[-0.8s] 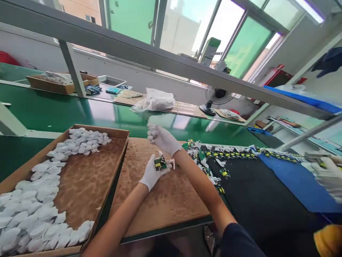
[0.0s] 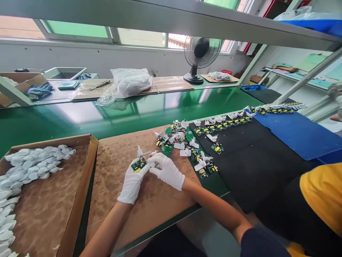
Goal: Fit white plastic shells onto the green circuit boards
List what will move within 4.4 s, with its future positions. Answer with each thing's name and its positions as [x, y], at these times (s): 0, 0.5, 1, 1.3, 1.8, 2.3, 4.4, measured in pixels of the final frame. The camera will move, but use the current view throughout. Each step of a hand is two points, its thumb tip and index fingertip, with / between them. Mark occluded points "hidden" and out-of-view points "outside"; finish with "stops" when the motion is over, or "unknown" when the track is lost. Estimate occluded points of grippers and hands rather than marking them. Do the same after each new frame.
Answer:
green circuit board with yellow transformer: [139, 164] [137, 163] [137, 163] [145, 170] [147, 174] [150, 178] [150, 179]
left hand: [150, 164]/[143, 157] [148, 163]/[145, 158] [145, 163]/[143, 157] [138, 158]/[152, 160] [139, 160]/[150, 159] unknown
right hand: [152, 169]/[148, 163] [151, 163]/[150, 156] [148, 170]/[143, 164] [153, 161]/[150, 153] [144, 184]/[142, 160] [144, 180]/[141, 166] [142, 187]/[144, 167]

